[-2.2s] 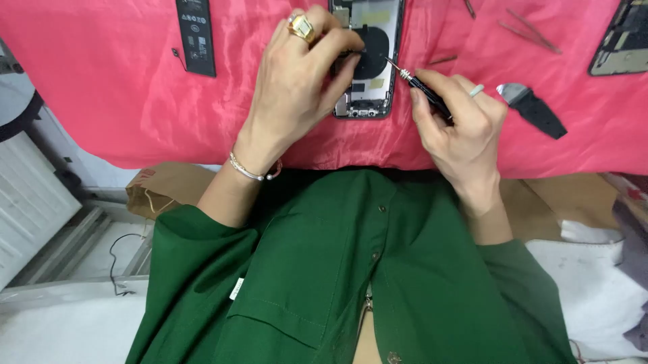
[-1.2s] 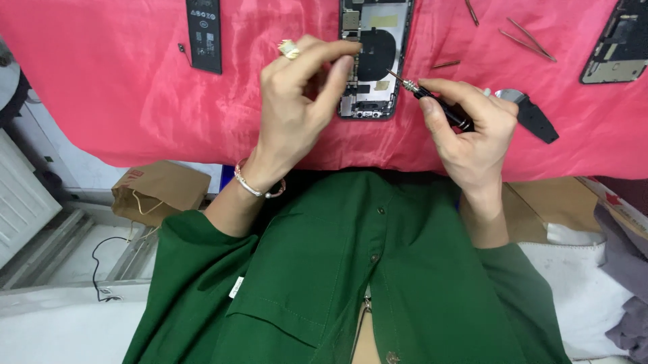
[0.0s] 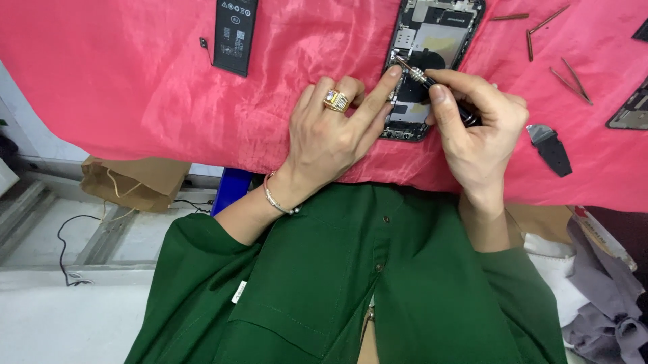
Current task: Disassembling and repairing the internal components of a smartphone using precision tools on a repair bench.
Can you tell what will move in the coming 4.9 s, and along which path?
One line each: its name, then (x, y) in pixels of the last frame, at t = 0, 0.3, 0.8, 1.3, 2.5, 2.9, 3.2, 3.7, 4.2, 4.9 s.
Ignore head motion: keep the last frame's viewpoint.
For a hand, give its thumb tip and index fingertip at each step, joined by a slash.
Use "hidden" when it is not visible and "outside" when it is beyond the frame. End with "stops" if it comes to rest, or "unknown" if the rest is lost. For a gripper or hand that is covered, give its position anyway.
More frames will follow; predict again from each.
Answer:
left hand: (388, 100)/(392, 69) (388, 101)/(393, 70) (387, 102)/(391, 71) (386, 103)/(391, 73) (370, 103)/(373, 87) (371, 102)/(373, 89) (368, 101)/(374, 87) (369, 101)/(374, 88) (368, 101)/(374, 86) (365, 91)/(366, 74)

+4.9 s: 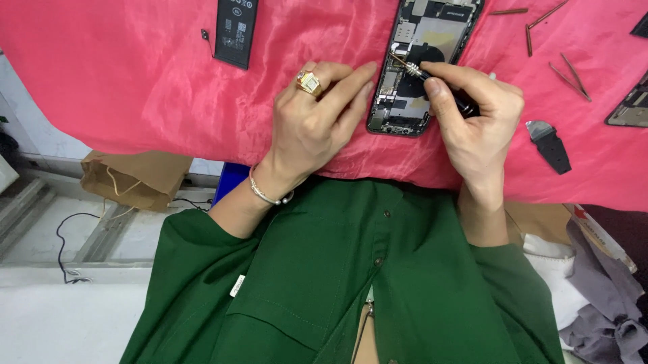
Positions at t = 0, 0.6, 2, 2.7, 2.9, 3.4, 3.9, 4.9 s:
black precision screwdriver: (438, 87) (441, 87) (441, 86) (444, 85) (447, 86) (465, 104) (476, 132) (465, 123)
left hand: (368, 83)/(369, 65) (384, 65)/(395, 49) (377, 62)/(387, 46) (391, 49)/(392, 38) (389, 58)/(386, 38) (424, 84)/(425, 67) (417, 107)/(424, 93) (410, 91)/(406, 87)
right hand: (431, 76)/(426, 69) (430, 76)/(429, 69) (434, 76)/(428, 68) (440, 76)/(433, 67) (449, 73)/(435, 69) (468, 90)/(447, 85) (463, 120)/(460, 111) (453, 110)/(451, 103)

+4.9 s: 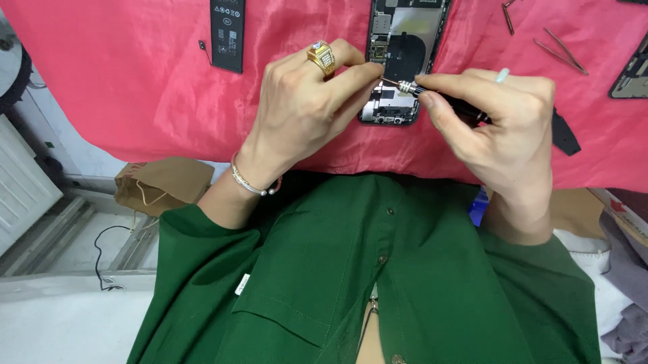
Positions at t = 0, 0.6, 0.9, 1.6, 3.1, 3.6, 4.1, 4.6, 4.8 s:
black precision screwdriver: (438, 99) (435, 80) (434, 78) (480, 63) (487, 30) stops
metal tweezers: (564, 53) (564, 53) (564, 53) (564, 53) (564, 53) (564, 53) (548, 68) (532, 82) (526, 88)
left hand: (379, 73)/(374, 69) (376, 57)/(375, 46) (374, 53)/(373, 43) (377, 75)/(383, 53) (458, 201)/(504, 189) (400, 123)/(402, 93) (351, 84)/(349, 64) (349, 68)/(350, 56) (348, 55)/(349, 46)
right hand: (424, 87)/(423, 81) (417, 65)/(417, 60) (418, 65)/(415, 60) (422, 64)/(412, 72) (465, 133)/(466, 124) (428, 111)/(430, 105) (498, 62)/(504, 67) (582, 53)/(574, 51) (527, 92)/(514, 74)

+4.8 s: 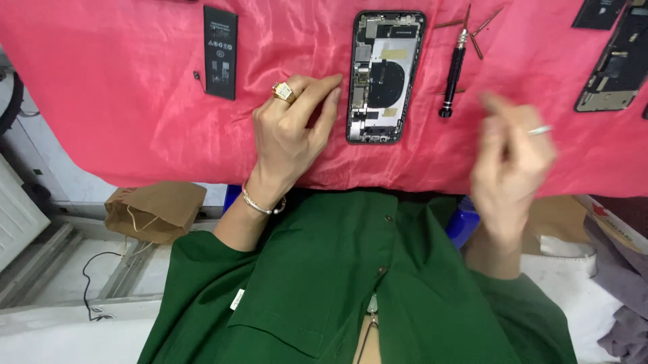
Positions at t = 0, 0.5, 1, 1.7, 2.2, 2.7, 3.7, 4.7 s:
metal tweezers: (498, 109) (427, 126) (426, 122) (420, 111) (405, 102) (381, 79) (379, 80) (382, 116)
left hand: (334, 87)/(335, 79) (358, 82)/(363, 66) (363, 85)/(366, 70) (361, 86)/(365, 69) (349, 91)/(347, 74) (354, 108)/(342, 78) (354, 109)/(343, 80) (347, 112)/(342, 87)
right hand: (497, 116)/(484, 100) (413, 107)/(422, 106) (411, 98)/(420, 99) (412, 90)/(414, 90) (399, 90)/(405, 86) (370, 79)/(376, 70) (367, 81)/(372, 73) (362, 107)/(370, 103)

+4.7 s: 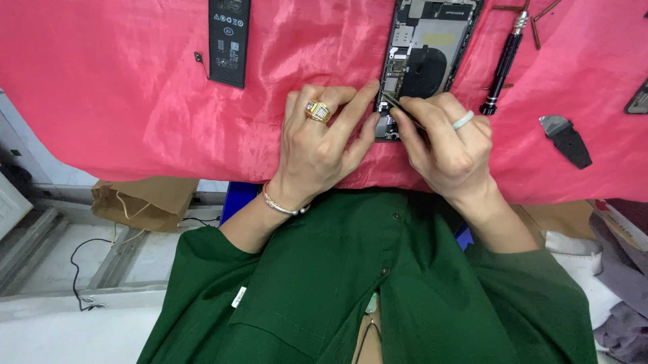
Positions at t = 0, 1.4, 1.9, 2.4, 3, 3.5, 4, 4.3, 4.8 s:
black precision screwdriver: (508, 55) (508, 55) (508, 55) (508, 55) (508, 55) (515, 57) (522, 59) (471, 101) (433, 90)
metal tweezers: (406, 112) (437, 72) (434, 71) (434, 72) (436, 76) (460, 132) (450, 141) stops
left hand: (376, 111)/(374, 82) (373, 112)/(369, 82) (372, 112)/(367, 81) (372, 112)/(367, 80) (373, 111)/(369, 80) (380, 112)/(376, 84) (381, 113)/(377, 90) (383, 105)/(375, 77) (380, 97)/(375, 68)
right hand: (395, 106)/(405, 102) (407, 58)/(415, 67) (406, 56)/(413, 68) (407, 57)/(414, 70) (415, 63)/(423, 68) (458, 129)/(472, 132) (533, 71)/(540, 64) (476, 114)/(470, 83) (426, 85)/(429, 64)

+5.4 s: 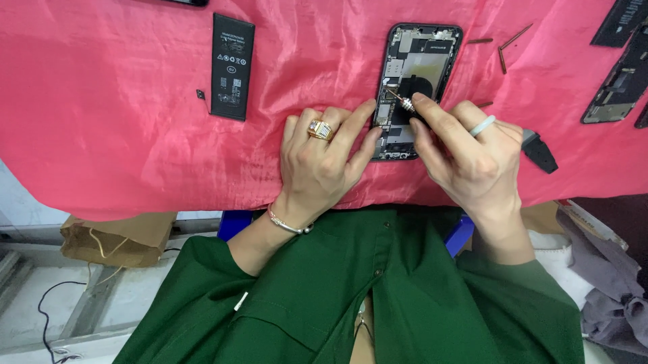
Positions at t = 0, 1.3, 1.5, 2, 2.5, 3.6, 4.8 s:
black precision screwdriver: (420, 115) (398, 106) (399, 107) (392, 107) (390, 105) (390, 108) hidden
left hand: (379, 126)/(371, 101) (366, 130)/(359, 107) (366, 131)/(360, 110) stops
right hand: (415, 113)/(417, 95) (405, 106)/(427, 109) (412, 101)/(438, 112) (402, 92)/(439, 119) (393, 92)/(435, 112) (412, 102)/(429, 104) (422, 111)/(415, 106)

